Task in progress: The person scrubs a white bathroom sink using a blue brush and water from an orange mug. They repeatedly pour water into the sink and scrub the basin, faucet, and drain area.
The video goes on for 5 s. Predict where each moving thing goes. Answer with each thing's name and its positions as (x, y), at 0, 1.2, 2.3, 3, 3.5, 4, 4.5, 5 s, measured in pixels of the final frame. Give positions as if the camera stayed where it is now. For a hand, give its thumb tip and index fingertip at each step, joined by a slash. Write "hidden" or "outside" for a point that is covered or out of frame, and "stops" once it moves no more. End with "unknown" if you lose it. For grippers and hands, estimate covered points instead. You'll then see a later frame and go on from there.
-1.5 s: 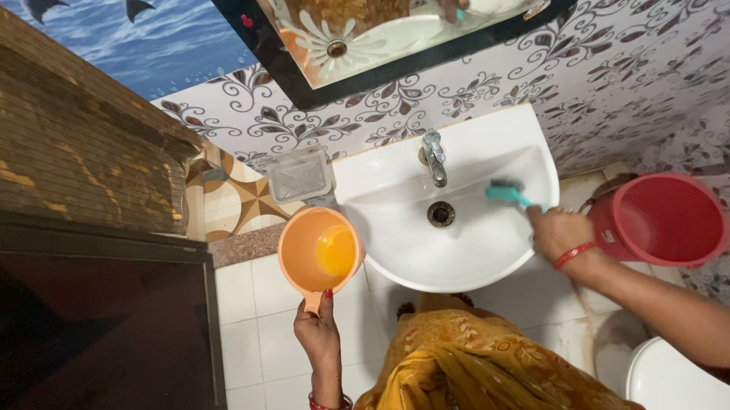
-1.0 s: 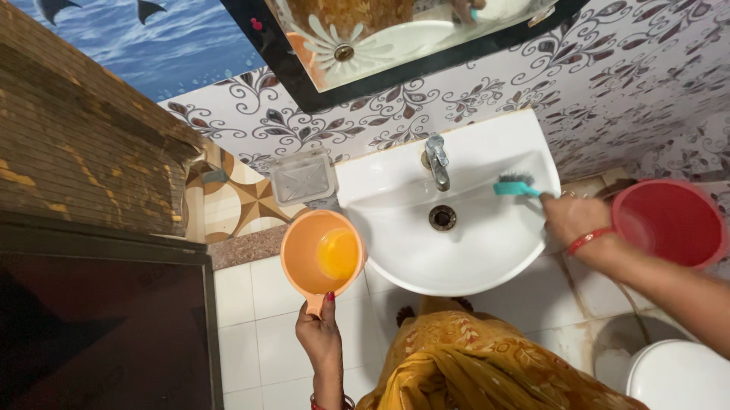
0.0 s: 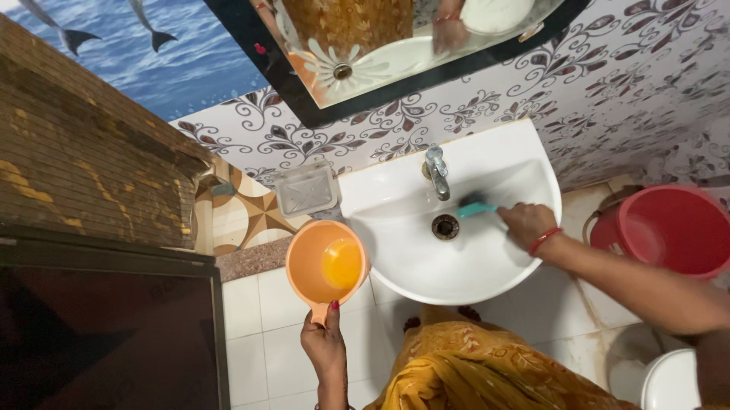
blue scrub brush: (487, 208) (438, 223) (495, 205) (510, 200) (421, 229) (397, 247) (398, 253) (413, 255)
right hand: (514, 221)/(506, 213) (468, 237)/(463, 230) (520, 216)/(515, 212) (541, 222)/(533, 210) (448, 244)/(445, 233) (418, 265)/(420, 254) (420, 272)/(422, 266) (438, 275)/(442, 270)

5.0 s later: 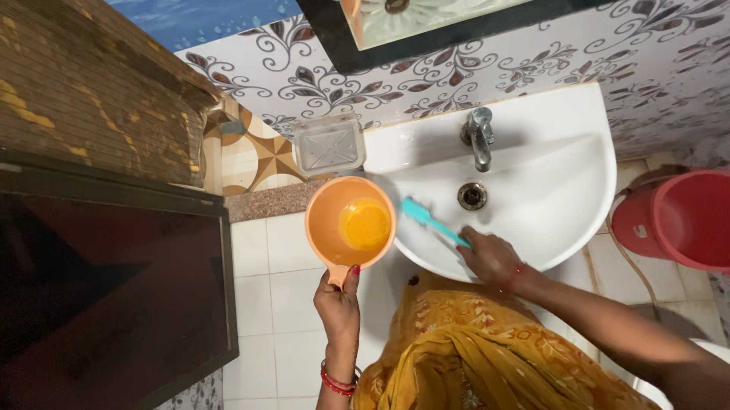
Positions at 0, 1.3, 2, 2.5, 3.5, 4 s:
blue scrub brush: (433, 223) (468, 239) (547, 200) (573, 180) (532, 221) (549, 192)
right hand: (459, 247)/(463, 242) (500, 256)/(499, 248) (568, 234)/(567, 217) (598, 218)/(593, 202) (564, 240)/(553, 223) (583, 217)/(579, 202)

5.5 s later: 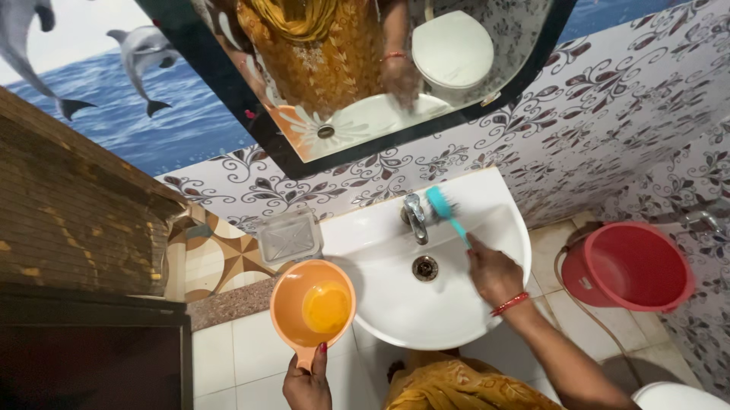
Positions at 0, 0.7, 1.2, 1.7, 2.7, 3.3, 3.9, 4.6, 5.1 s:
blue scrub brush: (452, 219) (498, 198) (503, 217) (498, 215) (476, 227) (443, 219) (464, 211) (508, 214) (494, 198)
right hand: (473, 251)/(472, 234) (511, 230)/(513, 216) (515, 258)/(516, 241) (508, 253)/(511, 248) (492, 268)/(492, 251) (466, 249)/(467, 233) (480, 242)/(481, 239) (517, 254)/(517, 239) (507, 227)/(508, 218)

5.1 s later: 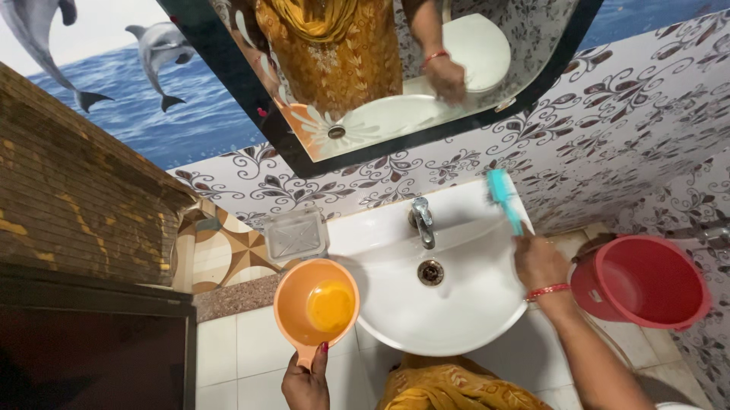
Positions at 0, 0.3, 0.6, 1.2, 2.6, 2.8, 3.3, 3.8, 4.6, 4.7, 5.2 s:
blue scrub brush: (506, 205) (474, 216) (459, 217) (455, 236) (469, 224) (486, 212) (484, 210) (492, 208) (539, 218) (537, 209) (536, 205)
right hand: (518, 235)/(520, 226) (497, 247)/(498, 239) (474, 251)/(476, 236) (477, 280)/(477, 259) (482, 260)/(486, 241) (501, 247)/(503, 233) (497, 242)/(498, 228) (503, 237)/(503, 239) (565, 248)/(562, 240) (559, 236)/(560, 223) (556, 232)/(557, 219)

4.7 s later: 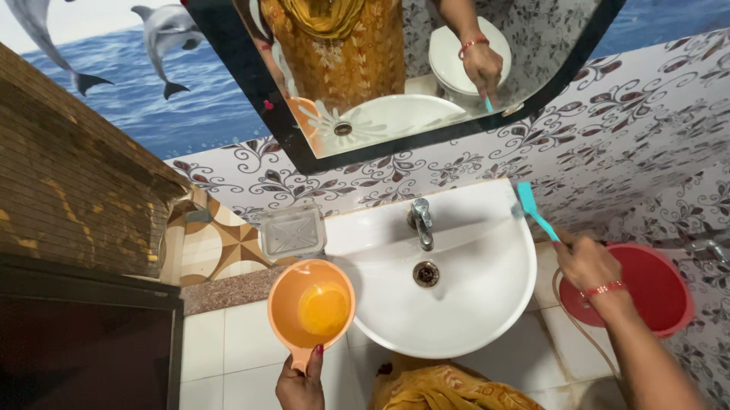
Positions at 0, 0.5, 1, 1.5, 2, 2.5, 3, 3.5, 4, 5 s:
blue scrub brush: (536, 214) (536, 211) (537, 219) (543, 244) (547, 247) (535, 216) (495, 223) (507, 231) (408, 231) (399, 257)
right hand: (557, 242)/(558, 229) (555, 238)/(555, 226) (555, 251)/(557, 239) (570, 285)/(567, 265) (578, 279)/(575, 263) (556, 244)/(558, 229) (506, 255)/(508, 242) (519, 271)/(521, 253) (424, 268)/(424, 243) (428, 299)/(420, 269)

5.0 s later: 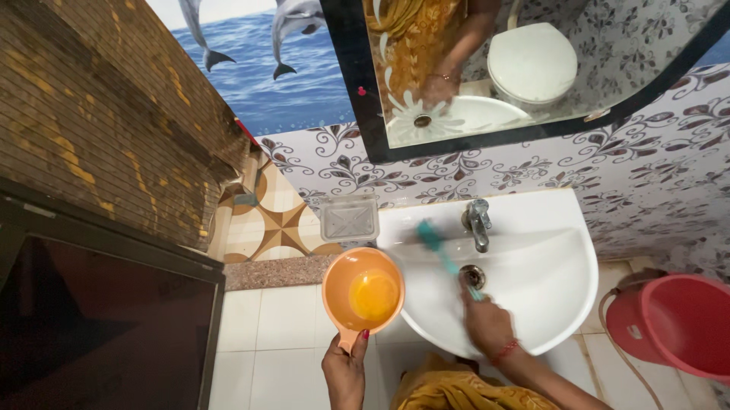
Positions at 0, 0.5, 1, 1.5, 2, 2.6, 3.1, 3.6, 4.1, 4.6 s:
blue scrub brush: (444, 255) (452, 247) (441, 242) (428, 259) (420, 256) (465, 233) (416, 255) (415, 260) (407, 260) (404, 259)
right hand: (469, 301)/(465, 270) (468, 289)/(470, 263) (461, 282)/(458, 259) (451, 297)/(447, 273) (442, 298)/(440, 272) (479, 279)/(483, 248) (445, 301)/(436, 269) (444, 309)/(435, 275) (429, 300)/(428, 275) (429, 303)/(423, 273)

